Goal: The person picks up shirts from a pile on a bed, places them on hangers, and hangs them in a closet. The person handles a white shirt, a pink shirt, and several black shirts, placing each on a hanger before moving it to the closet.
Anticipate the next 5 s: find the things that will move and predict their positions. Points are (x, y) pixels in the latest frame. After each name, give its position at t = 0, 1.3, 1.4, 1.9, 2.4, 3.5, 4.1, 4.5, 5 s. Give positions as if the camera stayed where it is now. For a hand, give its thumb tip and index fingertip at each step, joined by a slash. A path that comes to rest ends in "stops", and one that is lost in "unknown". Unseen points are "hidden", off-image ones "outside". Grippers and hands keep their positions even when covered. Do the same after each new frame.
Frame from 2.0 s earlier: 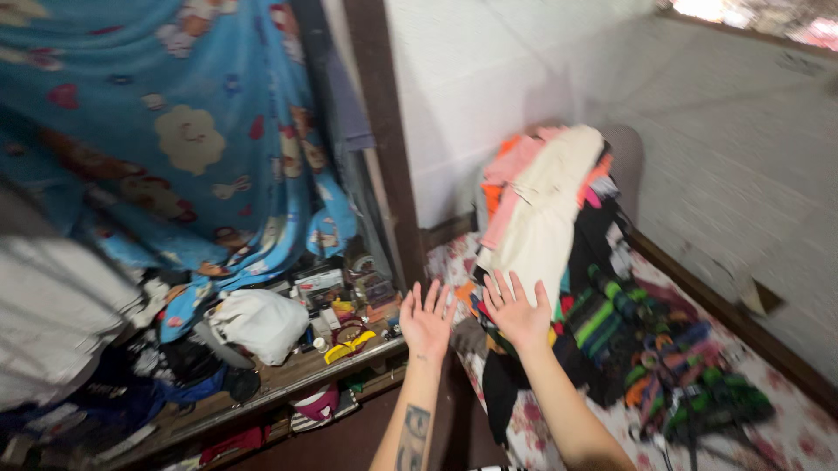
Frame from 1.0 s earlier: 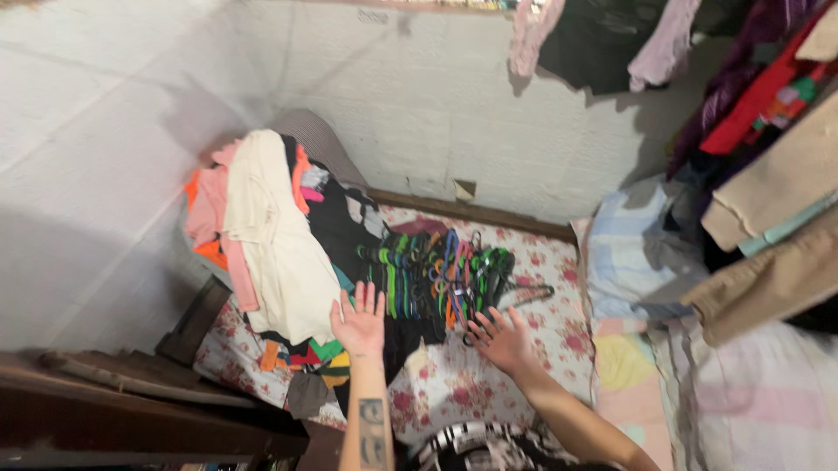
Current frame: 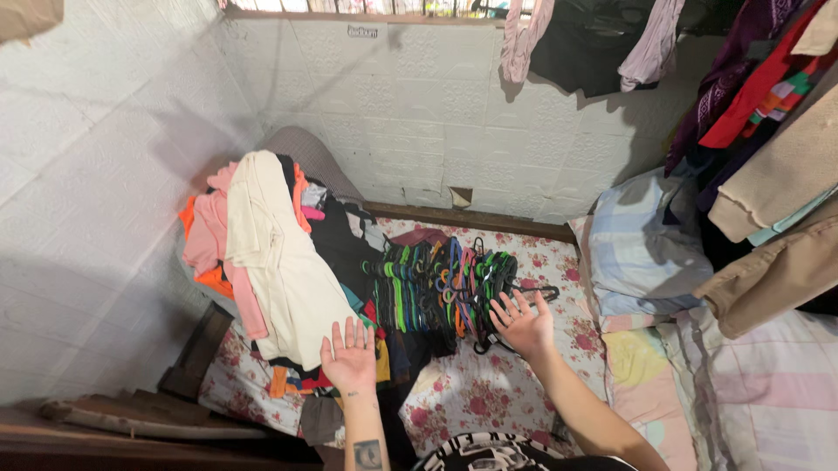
cream long-sleeved shirt: (279, 259) (279, 259) (279, 259) (279, 259) (271, 248) (339, 272) (461, 297) (398, 297) (394, 244)
left hand: (324, 340)/(335, 321) (388, 338)/(395, 336) (398, 333)/(404, 332) (402, 345)/(402, 345) (260, 253)/(243, 252) (440, 298)/(442, 289) (421, 282)/(424, 271) (347, 251)/(347, 265) (375, 229)/(353, 224)
right hand: (538, 293)/(514, 289) (505, 321)/(499, 324) (497, 321)/(495, 326) (479, 333)/(483, 339) (421, 311)/(415, 315) (350, 252)/(341, 255) (429, 183)/(424, 192) (415, 206)/(418, 218) (396, 139)/(383, 161)

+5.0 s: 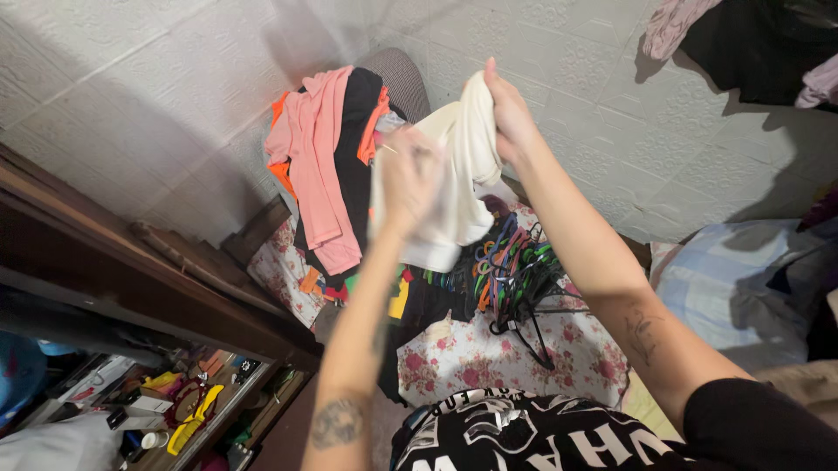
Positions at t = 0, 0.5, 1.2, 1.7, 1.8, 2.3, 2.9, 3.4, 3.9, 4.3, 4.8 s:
cream long-sleeved shirt: (452, 177) (428, 184) (392, 255) (414, 261) (424, 254) (420, 266) (366, 328) (385, 299) (378, 359) (380, 334) (387, 307)
left hand: (438, 152)/(419, 140) (363, 131)/(368, 140) (405, 191)/(392, 167) (292, 220)/(300, 220) (281, 210)/(289, 219) (385, 215)/(387, 213) (319, 255)/(319, 242) (331, 239)/(332, 230) (344, 211)/(351, 209) (338, 200)/(351, 205) (362, 232)/(378, 195)
right hand: (492, 61)/(471, 84) (475, 36)/(466, 59) (410, 192)/(408, 175) (451, 197)/(445, 183) (458, 188)/(453, 181) (400, 202)/(402, 196) (435, 256)/(429, 241) (444, 228)/(433, 213) (465, 204)/(485, 225) (461, 194)/(460, 195) (465, 260)/(454, 235)

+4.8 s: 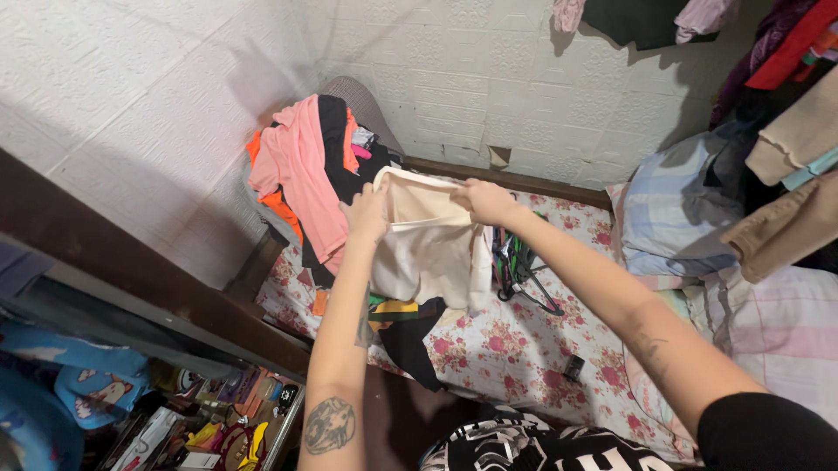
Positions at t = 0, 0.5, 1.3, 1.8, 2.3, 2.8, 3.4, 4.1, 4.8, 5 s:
cream long-sleeved shirt: (426, 246) (446, 209) (458, 237) (461, 287) (478, 290) (466, 296) (464, 293) (483, 280) (487, 267) (498, 263)
black hanger with white label: (537, 288) (537, 288) (537, 288) (537, 288) (537, 288) (537, 288) (540, 279) (536, 229) (514, 177) (501, 164)
second black hanger with white label: hidden hidden hidden hidden hidden hidden hidden hidden (520, 199) (520, 181)
left hand: (380, 209)/(386, 174) (401, 181)/(398, 150) (419, 190)/(419, 179) (425, 257)/(435, 253) (458, 292)/(463, 274) (485, 312)/(491, 293) (486, 305)/(492, 287) (474, 252)/(479, 241) (505, 212)/(488, 199) (524, 195)/(508, 185)
right hand: (471, 211)/(456, 194) (484, 176)/(476, 159) (505, 180)/(500, 170) (511, 254)/(495, 257) (520, 265)/(517, 264) (496, 267)/(499, 265) (509, 254)/(510, 252) (533, 224)/(530, 226) (552, 171)/(553, 181) (546, 161)/(545, 173)

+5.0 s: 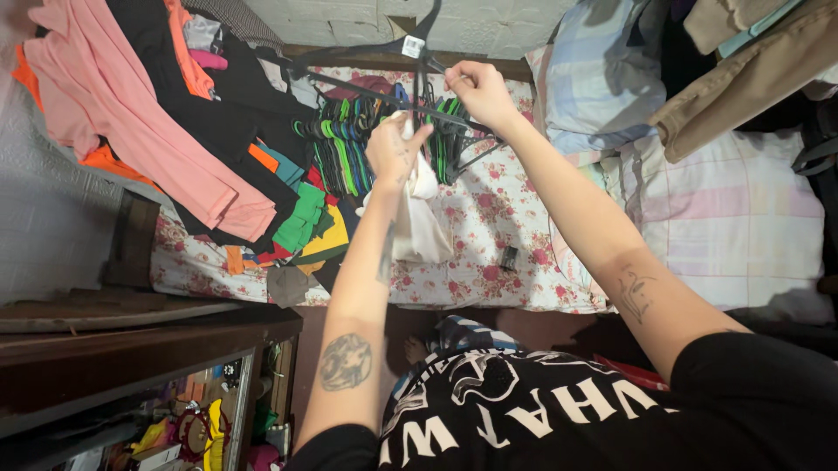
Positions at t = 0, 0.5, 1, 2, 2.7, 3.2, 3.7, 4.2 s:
cream long-sleeved shirt: (416, 216) (425, 191) (415, 193) (404, 193) (400, 192) (402, 184) (397, 175) (377, 179)
black hanger with white label: (393, 76) (385, 38) (384, 6) (382, 2) (370, 40) (357, 43) outside outside
second black hanger with white label: (422, 105) (409, 71) (419, 44) (413, 52) (406, 116) (400, 89) (411, 108) (402, 135)
left hand: (431, 126)/(407, 112) (416, 86)/(407, 93) (418, 62)/(414, 78) (408, 72)/(399, 85) (405, 102)/(392, 117) (394, 78)/(385, 93) (405, 83)/(398, 101) (325, 121)/(311, 93)
right hand: (449, 73)/(451, 88) (445, 38)/(445, 53) (442, 8)/(444, 30) (452, 5)/(451, 20) (433, 11)/(432, 19) (417, 26)/(413, 17) (414, 1)/outside (390, 38)/(407, 35)

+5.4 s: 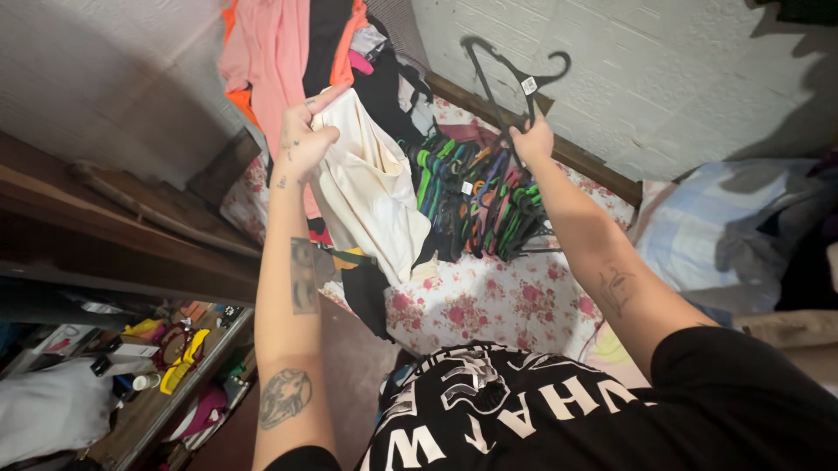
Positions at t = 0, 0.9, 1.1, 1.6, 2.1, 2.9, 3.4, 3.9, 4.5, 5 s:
cream long-sleeved shirt: (369, 190) (341, 177) (338, 189) (327, 214) (314, 216) (332, 212) (308, 197) (304, 204) (285, 222) (277, 242)
black hanger with white label: (513, 92) (338, 65) (336, 68) (314, 113) (303, 102) (290, 96) (282, 84) (252, 114) (228, 111) (218, 134)
left hand: (330, 135)/(345, 85) (250, 79)/(244, 67) (228, 122)/(229, 95) (195, 153)/(206, 111) (226, 126)/(209, 106) (216, 134)/(198, 139) (157, 135)/(133, 103) (157, 173)/(145, 167) (133, 194)/(132, 176) (136, 205)/(89, 182)
right hand: (513, 127)/(527, 124) (395, 76)/(393, 76) (414, 69)/(414, 64) (425, 119)/(410, 101) (366, 110)/(369, 104) (372, 90)/(354, 45) (350, 68)/(336, 56) (353, 71)/(359, 69) (275, 88)/(264, 72) (270, 104)/(259, 91)

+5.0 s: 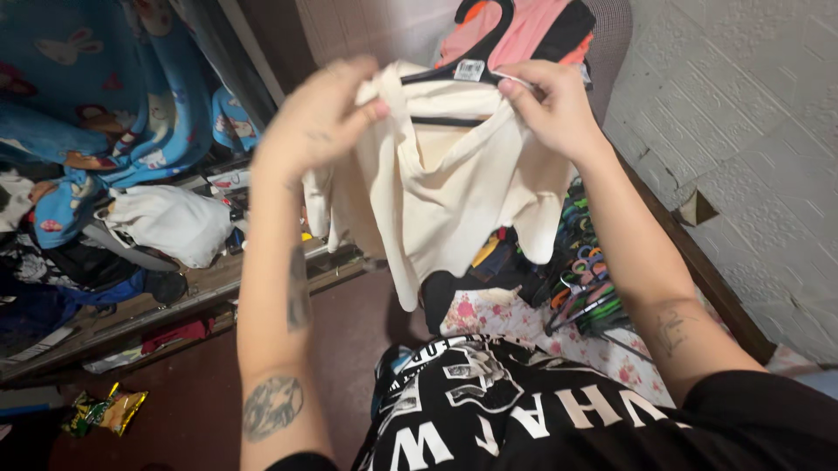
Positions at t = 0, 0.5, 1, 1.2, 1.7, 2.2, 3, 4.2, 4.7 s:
cream long-sleeved shirt: (439, 183) (425, 165) (403, 161) (403, 174) (413, 169) (419, 168) (340, 200) outside outside
black hanger with white label: (458, 84) (402, 56) (386, 62) (411, 57) (452, 48) (420, 50) (297, 85) outside outside
left hand: (383, 99)/(366, 69) (317, 88)/(304, 87) (308, 93)/(296, 91) (319, 84)/(313, 76) (247, 55)/(253, 61) (316, 70)/(314, 64) (197, 91)/(206, 90) outside outside
right hand: (504, 83)/(500, 72) (513, 52)/(509, 44) (504, 21)/(512, 19) (461, 60)/(456, 31) (507, 53)/(503, 33) (514, 58)/(510, 50) (391, 103)/(364, 70) unknown

